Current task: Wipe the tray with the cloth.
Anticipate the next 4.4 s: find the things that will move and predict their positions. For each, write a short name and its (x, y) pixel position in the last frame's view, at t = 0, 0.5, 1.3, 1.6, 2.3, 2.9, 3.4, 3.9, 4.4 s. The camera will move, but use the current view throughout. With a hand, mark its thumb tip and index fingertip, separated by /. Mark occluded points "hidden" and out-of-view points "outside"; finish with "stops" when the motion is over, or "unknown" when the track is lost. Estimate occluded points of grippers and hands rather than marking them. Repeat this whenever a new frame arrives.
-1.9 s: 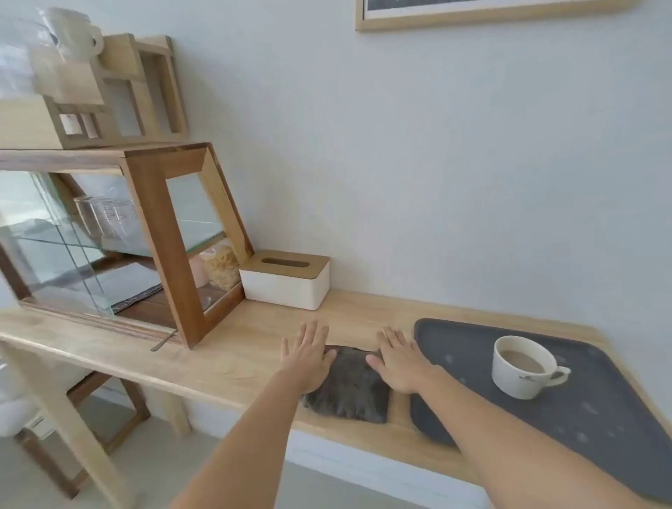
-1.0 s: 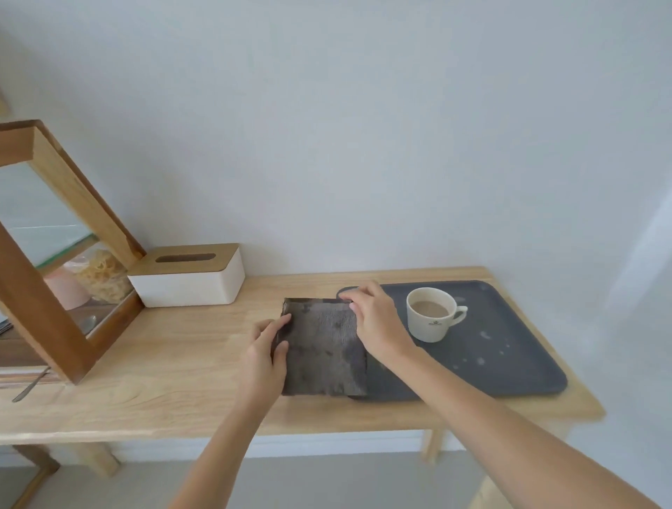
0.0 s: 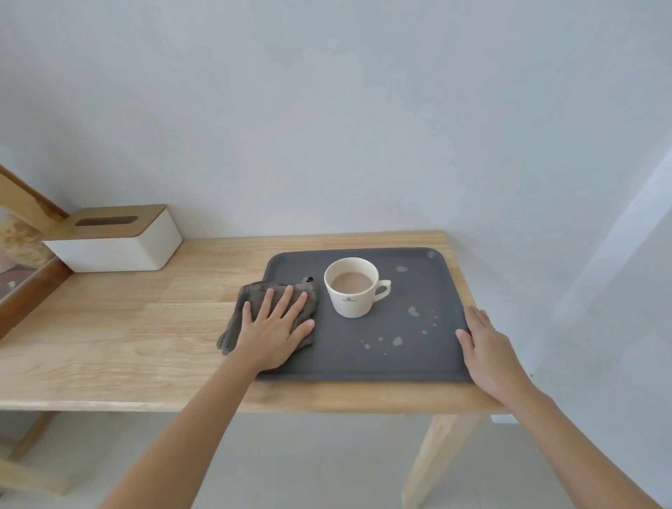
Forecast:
folded gray cloth: (270, 320) (276, 305) (282, 288) (273, 334) (258, 336) (262, 358) stops
white coffee cup: (352, 288) (352, 288) (352, 288) (352, 288) (352, 288) (354, 284) (323, 271) (288, 255) (290, 256)
left hand: (312, 320)/(304, 292) (308, 307)/(311, 283) (314, 280)/(311, 261) (310, 332)/(312, 303) (292, 340)/(301, 311) (346, 313)/(331, 272) (318, 289)/(310, 257) (284, 271)/(277, 245) (278, 277)/(265, 249)
right hand: (461, 330)/(465, 306) (466, 331)/(464, 305) (465, 330)/(464, 303) (465, 330)/(462, 303) (465, 330)/(464, 304) (365, 305)/(379, 262) (330, 289)/(332, 253) (295, 272)/(295, 240) (289, 294)/(312, 281)

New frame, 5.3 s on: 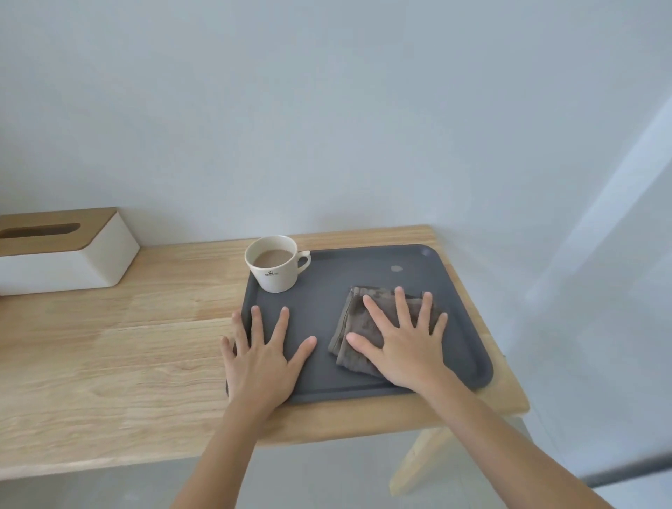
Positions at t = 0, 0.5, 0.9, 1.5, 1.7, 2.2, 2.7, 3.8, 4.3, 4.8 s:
folded gray cloth: (382, 331) (387, 300) (411, 274) (409, 274) (388, 324) (385, 294) (429, 282) (382, 326) (383, 323) (253, 297)
left hand: (310, 338)/(283, 306) (311, 338)/(285, 305) (311, 339)/(286, 305) (310, 336)/(285, 305) (308, 335)/(285, 304) (308, 336)/(286, 305) (307, 338)/(285, 304) (305, 333)/(284, 304) (333, 312)/(316, 290) (215, 315)/(189, 293)
right hand: (353, 334)/(369, 294) (358, 299)/(373, 265) (374, 265)/(418, 253) (375, 271)/(407, 251) (358, 328)/(369, 287) (349, 293)/(366, 264) (395, 265)/(432, 252) (380, 318)/(383, 283) (402, 290)/(400, 293) (261, 246)/(260, 243)

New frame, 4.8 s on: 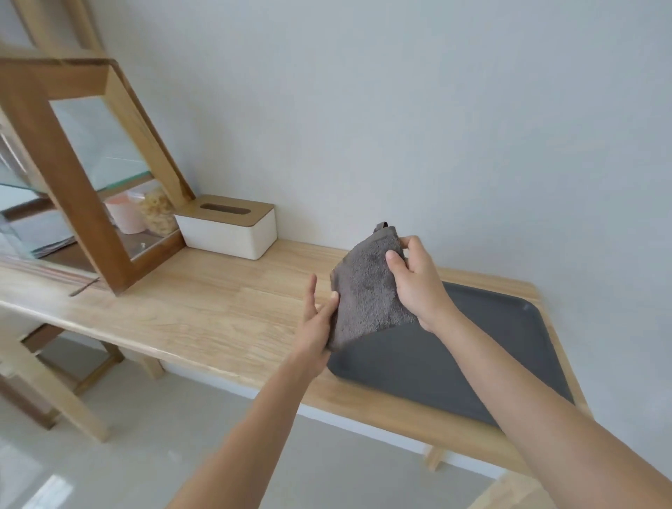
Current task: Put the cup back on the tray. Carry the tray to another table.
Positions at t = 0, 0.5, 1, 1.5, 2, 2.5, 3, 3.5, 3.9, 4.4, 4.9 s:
folded gray cloth: (370, 289) (273, 329) (263, 325) (263, 325) (263, 325) (263, 325) (263, 325) hidden hidden hidden hidden
white coffee cup: (381, 275) (381, 275) (380, 275) (400, 280) (451, 311) (457, 316) (457, 316) (595, 366) outside hidden hidden
dark gray tray: (454, 348) (454, 348) (454, 348) (454, 348) (454, 348) (454, 348) (447, 349) (553, 398) outside hidden hidden
left hand: (336, 295)/(320, 274) (249, 312)/(253, 298) (360, 292)/(352, 259) (389, 290)/(387, 265) (440, 323)/(431, 295) (379, 315)/(369, 287) (369, 301)/(363, 290) (472, 312)/(470, 299) outside outside unknown
right hand: (389, 251)/(387, 249) (303, 316)/(300, 301) (384, 293)/(402, 263) (405, 299)/(417, 274) (457, 335)/(468, 307) (532, 354)/(543, 332) (572, 382)/(564, 365) outside unknown

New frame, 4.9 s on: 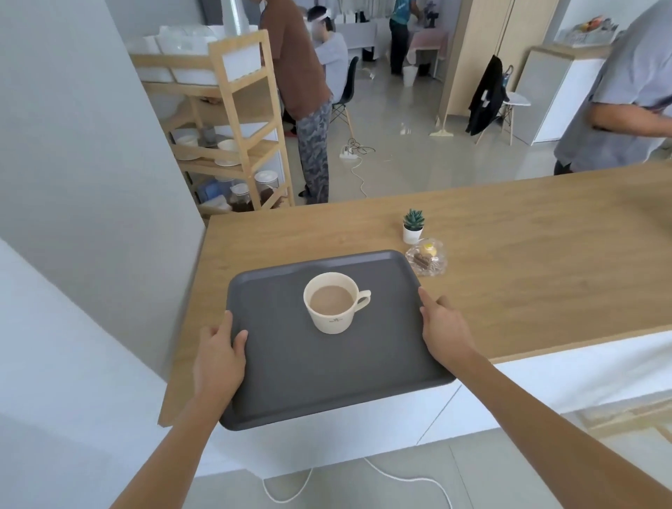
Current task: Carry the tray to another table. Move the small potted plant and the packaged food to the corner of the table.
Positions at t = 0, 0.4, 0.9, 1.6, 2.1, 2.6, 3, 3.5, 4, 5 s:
white coffee cup: (331, 302) (337, 282) (336, 264) stops
dark gray tray: (331, 338) (338, 311) (336, 292) stops
plastic-wrapped snack dish: (426, 257) (426, 257) (426, 257) (426, 257) (429, 257) (433, 261) (442, 256) (364, 202) (248, 219) (229, 220)
left hand: (241, 330)/(226, 309) (263, 306)/(249, 290) (273, 285)/(260, 272) (291, 256)/(269, 242) (424, 231)/(417, 231) (436, 245)/(430, 240) (446, 241)/(438, 234) (359, 193)/(354, 184) (240, 210)/(234, 209) (227, 200)/(204, 199)
right hand: (429, 311)/(422, 287) (417, 288)/(412, 271) (416, 284)/(407, 261) (418, 275)/(416, 271) (432, 273)/(449, 246) (441, 275)/(453, 245) (451, 275)/(461, 238) (377, 217)/(376, 180) (262, 229)/(253, 202) (260, 217)/(254, 187)

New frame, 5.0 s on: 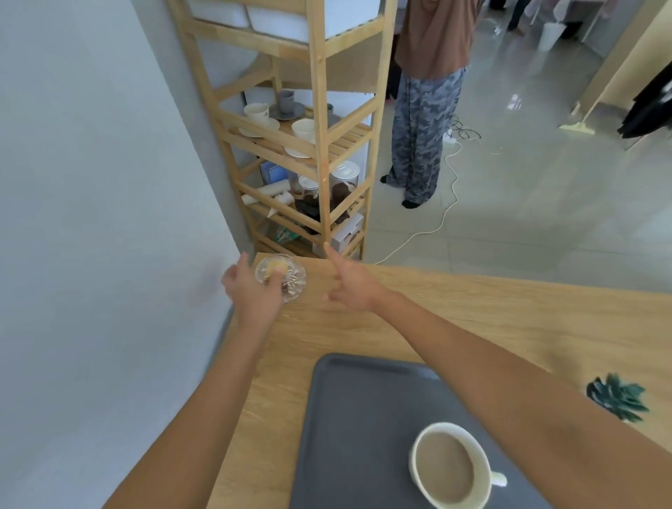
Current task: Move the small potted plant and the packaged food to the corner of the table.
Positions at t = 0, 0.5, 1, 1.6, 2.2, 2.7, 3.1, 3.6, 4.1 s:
small succulent in white pot: (615, 400) (615, 400) (610, 405) (427, 317) (264, 314) (258, 316) (261, 326) stops
left hand: (279, 267)/(245, 253) (582, 346)/(565, 314) (617, 407)/(595, 373) (422, 324)/(419, 295) (248, 313)/(253, 295) (239, 324)/(229, 304) (273, 423)/(258, 389) outside outside
right hand: (325, 297)/(326, 240) (641, 350)/(638, 311) (649, 428)/(620, 394) (451, 321)/(430, 302) (280, 313)/(260, 314) (286, 311)/(291, 290) (445, 348)/(433, 327) outside outside

